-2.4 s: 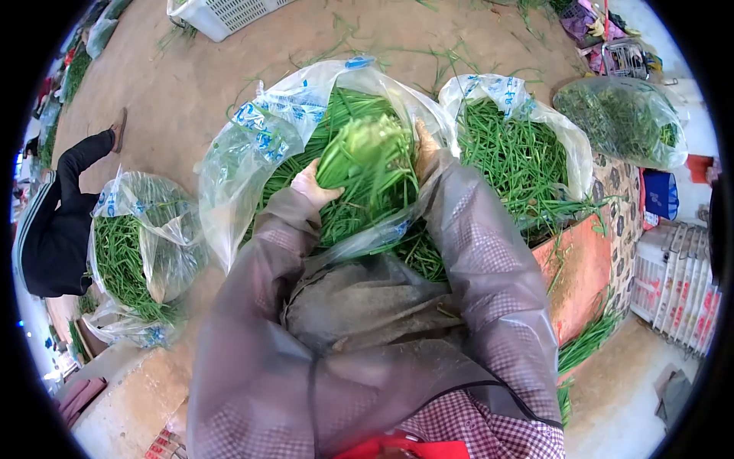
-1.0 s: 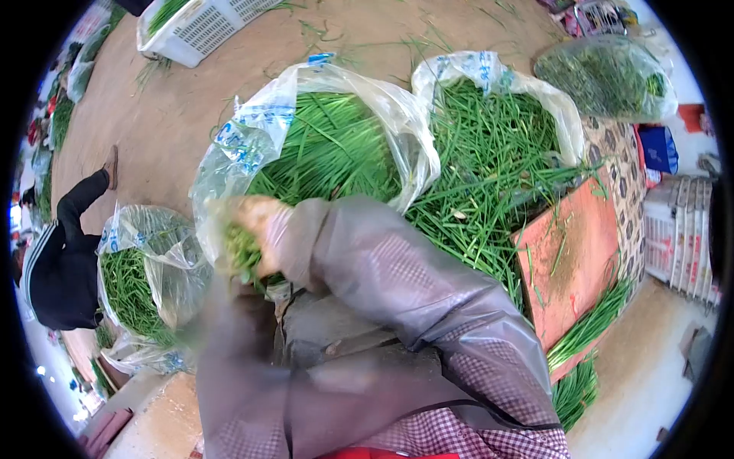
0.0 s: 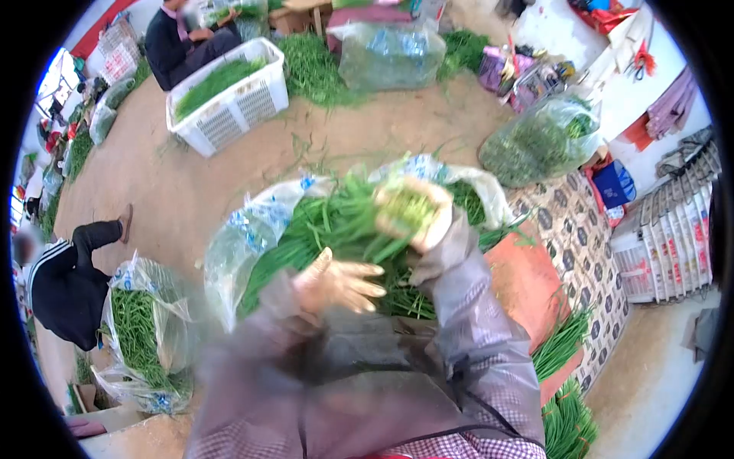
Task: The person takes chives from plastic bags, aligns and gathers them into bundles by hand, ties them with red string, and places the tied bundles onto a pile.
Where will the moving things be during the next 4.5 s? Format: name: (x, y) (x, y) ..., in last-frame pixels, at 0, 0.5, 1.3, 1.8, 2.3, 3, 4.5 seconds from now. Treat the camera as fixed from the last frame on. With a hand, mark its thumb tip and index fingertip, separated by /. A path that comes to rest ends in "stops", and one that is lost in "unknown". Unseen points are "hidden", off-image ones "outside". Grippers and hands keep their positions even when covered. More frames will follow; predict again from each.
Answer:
bunch of green chives: (361, 216) (365, 322) (447, 345) (561, 339) (519, 357) (471, 356) (575, 370)
left hand: (317, 251)/(370, 271) (324, 338)/(378, 345) (426, 403)/(444, 358) (490, 399)/(508, 339) (487, 425)/(485, 342) (446, 388)/(442, 352) (406, 319)/(394, 349)
right hand: (399, 206)/(384, 191) (363, 419)/(320, 406) (427, 393)/(441, 341) (518, 366)/(523, 331) (515, 362)/(510, 338) (463, 370)/(460, 338) (599, 370)/(603, 342)

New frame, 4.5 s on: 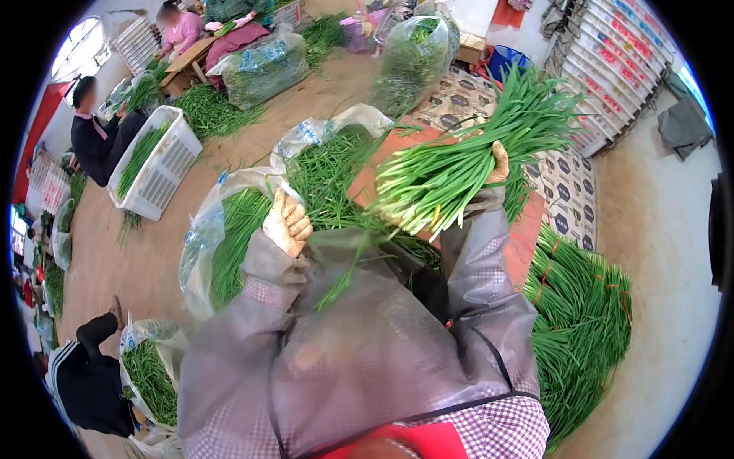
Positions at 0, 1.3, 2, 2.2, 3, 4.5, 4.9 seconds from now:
bunch of green chives: (473, 163) (426, 118) (341, 156) (303, 193) (237, 250) (245, 246) (245, 249)
left hand: (281, 188)/(285, 216) (444, 136)/(437, 111) (346, 158)/(355, 137) (303, 188)/(320, 155) (182, 234)/(182, 231) (193, 242)/(194, 244) (191, 246)/(192, 249)
right hand: (495, 145)/(480, 125) (423, 147)/(419, 137) (343, 184)/(329, 153) (297, 215)/(283, 188) (376, 213)/(371, 219) (303, 263)/(313, 261) (350, 258)/(359, 257)

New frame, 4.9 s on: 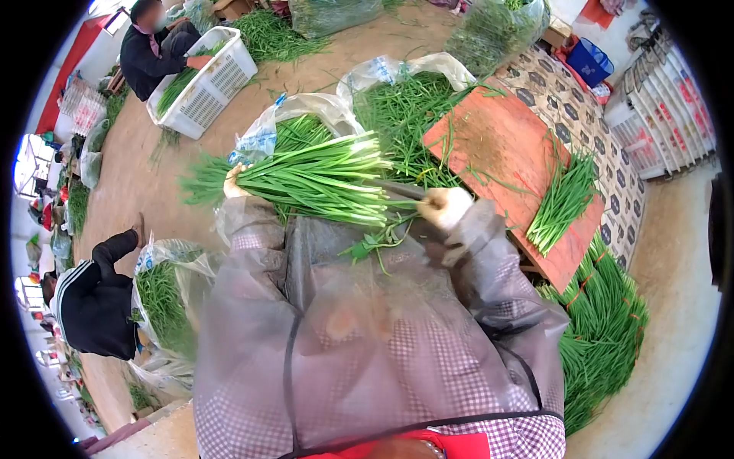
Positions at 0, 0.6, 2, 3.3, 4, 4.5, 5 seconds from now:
bunch of green chives: (298, 178) (294, 180) (295, 178) (295, 178) (294, 177) (298, 181) (270, 190)
left hand: (236, 166)/(237, 169) (233, 166)/(235, 168) (238, 177)/(245, 172) (234, 175)/(237, 175) (237, 180)/(243, 173) (238, 177)/(239, 168) (187, 177)/(189, 161)
right hand: (423, 211)/(431, 211) (373, 168)/(377, 163) (409, 200)/(405, 202) (448, 218)/(450, 215) (432, 187)/(434, 184) (351, 205)/(343, 191) (422, 199)/(417, 182)

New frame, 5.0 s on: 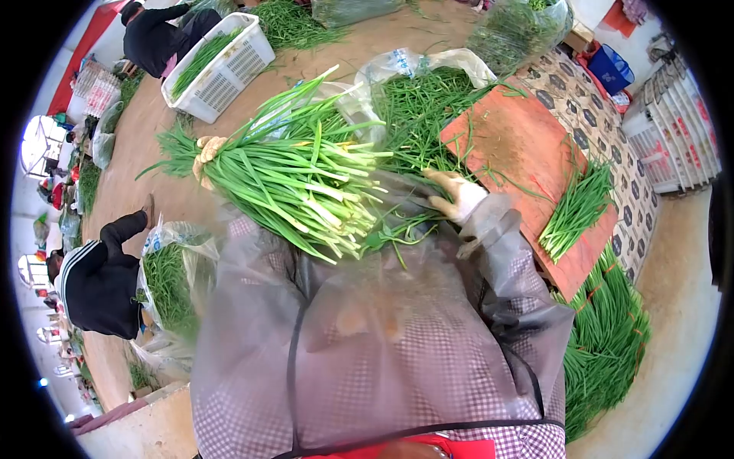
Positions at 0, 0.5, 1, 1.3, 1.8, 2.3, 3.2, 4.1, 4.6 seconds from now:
bunch of green chives: (281, 178) (285, 178) (279, 176) (286, 167) (284, 170) (285, 171) (267, 187) (272, 188) (274, 191)
left hand: (197, 161)/(200, 145) (201, 159)/(203, 142) (203, 157)/(206, 142) (209, 151)/(215, 136) (210, 156)/(213, 146) (210, 163)/(212, 149) (180, 172)/(181, 154) (189, 165)/(192, 146) (198, 164)/(201, 145)
right hand: (437, 196)/(432, 178) (348, 200)/(340, 180) (438, 204)/(434, 213) (364, 235)/(369, 215) (456, 212)/(464, 211) (372, 231)/(373, 228) (431, 187)/(417, 166) (370, 220)/(367, 168) (372, 178)/(364, 182)

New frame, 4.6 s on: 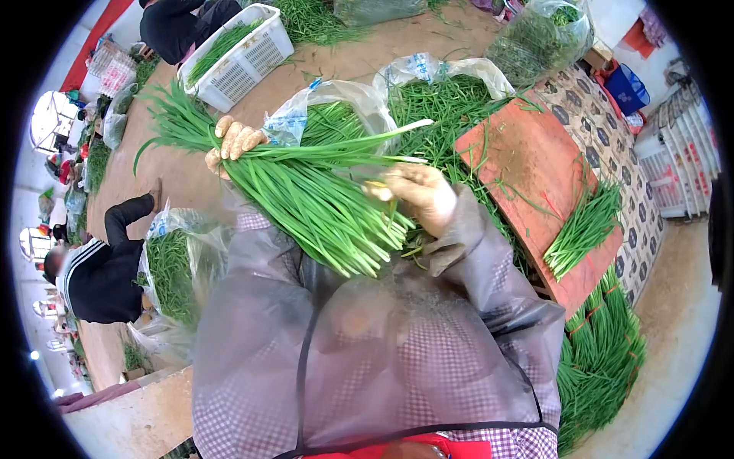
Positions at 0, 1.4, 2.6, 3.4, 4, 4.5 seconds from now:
bunch of green chives: (289, 189) (293, 188) (296, 184) (298, 182) (283, 195) (280, 210)
left hand: (214, 155)/(218, 136) (213, 162)/(215, 145) (224, 157)/(226, 140) (228, 152)/(231, 132) (201, 177)/(200, 157) (184, 195)/(185, 180)
right hand: (390, 185)/(381, 188) (403, 203)/(400, 202) (385, 226)/(385, 218) (384, 198)/(380, 193) (452, 227)/(454, 213) (398, 176)/(386, 189)

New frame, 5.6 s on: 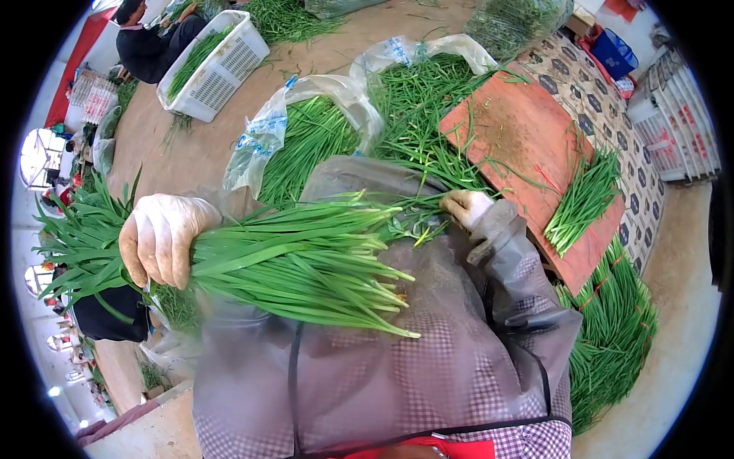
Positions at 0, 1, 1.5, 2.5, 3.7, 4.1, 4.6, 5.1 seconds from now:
bunch of green chives: (252, 255) (253, 259) (284, 184) (284, 172) stops
left hand: (139, 273)/(142, 281) (141, 269)/(144, 278) (193, 161)/(195, 142) (214, 143)/(217, 134) (221, 145)/(224, 143) (223, 154)/(227, 151) stops
right hand: (440, 203)/(436, 207) (391, 191)/(391, 192) (402, 185)/(393, 183) (367, 189)/(355, 172) (374, 200)/(378, 197) (446, 192)/(448, 183) (434, 183)/(432, 175) (369, 184)/(366, 179)

